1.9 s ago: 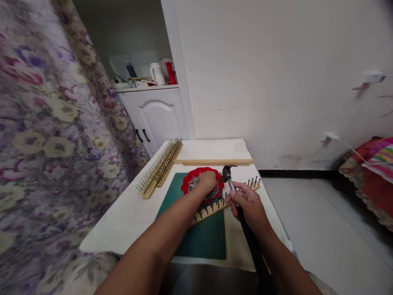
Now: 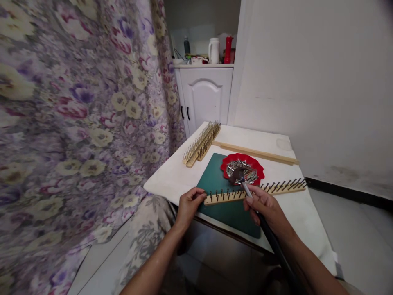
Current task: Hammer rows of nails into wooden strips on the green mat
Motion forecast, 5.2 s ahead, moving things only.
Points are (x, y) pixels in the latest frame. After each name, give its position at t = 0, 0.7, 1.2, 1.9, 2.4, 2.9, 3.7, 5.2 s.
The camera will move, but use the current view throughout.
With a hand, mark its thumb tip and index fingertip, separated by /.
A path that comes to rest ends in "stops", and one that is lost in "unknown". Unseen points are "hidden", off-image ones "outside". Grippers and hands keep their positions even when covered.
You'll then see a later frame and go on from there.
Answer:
claw hammer with black handle: (260, 217) (224, 224) (224, 224) (240, 221) (273, 211) (300, 206) (297, 205) (273, 218)
left hand: (207, 195)/(205, 195) (205, 196)/(205, 198) (205, 197)/(205, 198) (206, 197)/(205, 195) (213, 178)/(214, 180) (249, 169)/(249, 170) unknown
right hand: (247, 197)/(242, 187) (212, 209)/(208, 198) (212, 211)/(208, 199) (227, 206)/(224, 195) (263, 187)/(259, 179) (293, 178)/(288, 172) (289, 177)/(283, 171) (260, 193)/(257, 184)

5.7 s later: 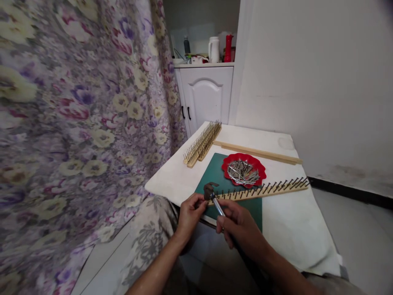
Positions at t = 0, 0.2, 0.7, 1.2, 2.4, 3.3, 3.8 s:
claw hammer with black handle: (230, 229) (230, 230) (227, 230) (226, 231) (228, 231) (245, 223) (274, 215)
wooden strip studded with nails: (255, 193) (256, 193) (257, 193) (258, 193) (257, 192) (249, 190) (244, 191)
left hand: (207, 202)/(207, 203) (207, 202)/(207, 204) (205, 203)/(206, 204) (205, 204)/(207, 204) (206, 205)/(208, 206) (209, 204)/(206, 194) (211, 203)/(209, 197)
right hand: (219, 217)/(213, 204) (217, 216)/(213, 204) (215, 217)/(211, 205) (215, 220)/(210, 208) (216, 218)/(211, 207) (232, 208)/(228, 199) (263, 193)/(256, 183)

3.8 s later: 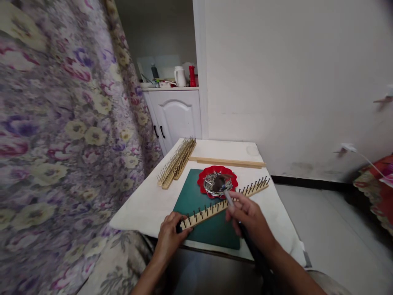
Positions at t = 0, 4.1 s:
claw hammer with black handle: (241, 225) (252, 197)
wooden strip studded with nails: (223, 205) (165, 165)
left hand: (190, 227)/(188, 221) (157, 185)/(157, 182)
right hand: (229, 206)/(225, 196) (245, 190)/(250, 187)

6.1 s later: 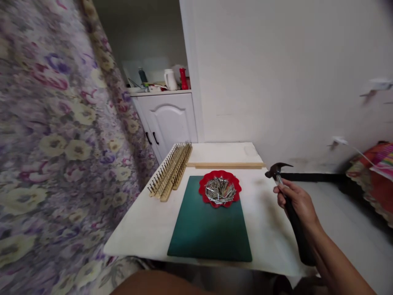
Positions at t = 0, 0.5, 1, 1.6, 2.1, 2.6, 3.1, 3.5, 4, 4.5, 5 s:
claw hammer with black handle: (290, 211) (309, 214) (297, 210) (291, 201) (289, 199) (304, 201) (320, 211) (311, 216) (301, 216) (290, 214) (281, 210)
plain wooden strip with marked holes: (228, 166) (228, 166) (228, 166) (227, 164) (227, 165) (235, 162) (232, 202) (209, 234) (204, 231) (202, 231) (196, 232)
right hand: (280, 186)/(279, 182) (298, 186)/(296, 182) (287, 185)/(285, 181) (283, 183)/(281, 182) (282, 183)/(279, 181) (300, 180)/(300, 177) (319, 185)/(320, 182) (305, 189)/(306, 184) (293, 188)/(294, 184) (281, 188)/(281, 183) (273, 184)/(271, 180)

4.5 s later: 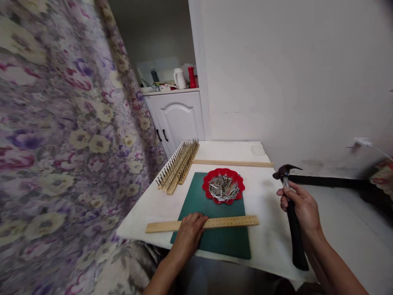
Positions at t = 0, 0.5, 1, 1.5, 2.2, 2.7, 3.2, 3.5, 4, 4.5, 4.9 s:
claw hammer with black handle: (292, 215) (283, 210) (284, 210) (281, 212) (282, 213) (282, 212) (279, 214) (270, 220) (269, 227) (267, 228) (280, 230)
plain wooden strip with marked holes: (203, 224) (197, 223) stops
steel nail: hidden hidden hidden hidden hidden hidden hidden (238, 190) (249, 206) (249, 206) (245, 211)
left hand: (205, 227)/(210, 220) (199, 228)/(202, 219) (199, 227)/(202, 219) (197, 228)/(200, 219) (221, 194)/(225, 194) (223, 192)/(227, 193) (225, 189)/(226, 193) (238, 194)/(238, 196) (249, 208)/(248, 207) (246, 207)/(245, 205) (243, 211)/(245, 212)
right hand: (284, 187)/(285, 182) (276, 183)/(275, 179) (275, 183)/(274, 179) (272, 184)/(271, 181) (272, 186)/(271, 181) (272, 184)/(270, 180) (269, 186)/(267, 182) (257, 192)/(259, 184) (253, 201)/(255, 192) (253, 202)/(250, 195) (265, 202)/(264, 193)

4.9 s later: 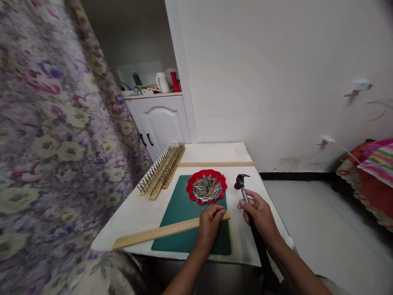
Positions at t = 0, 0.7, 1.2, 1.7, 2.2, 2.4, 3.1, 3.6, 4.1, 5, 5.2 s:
claw hammer with black handle: (253, 225) (254, 232) (252, 239) (248, 241) (251, 235) (251, 235) (250, 240) (252, 233) (251, 222) (252, 219) (253, 219)
left hand: (223, 211)/(225, 212) (224, 209)/(226, 212) (224, 209)/(224, 214) (223, 210)/(223, 217) (224, 211)/(226, 212) (225, 211)/(226, 212) (223, 211)/(223, 217) (222, 216)/(223, 212) (207, 220)/(210, 216) (213, 190)/(215, 191) (213, 189)/(215, 191)
right hand: (240, 200)/(241, 192) (240, 208)/(239, 199) (237, 218)/(232, 210) (234, 221)/(229, 212) (239, 216)/(234, 207) (238, 217)/(234, 208) (236, 224)/(231, 213) (239, 213)/(235, 204) (240, 203)/(236, 196) (241, 199)/(238, 193) (242, 200)/(239, 193)

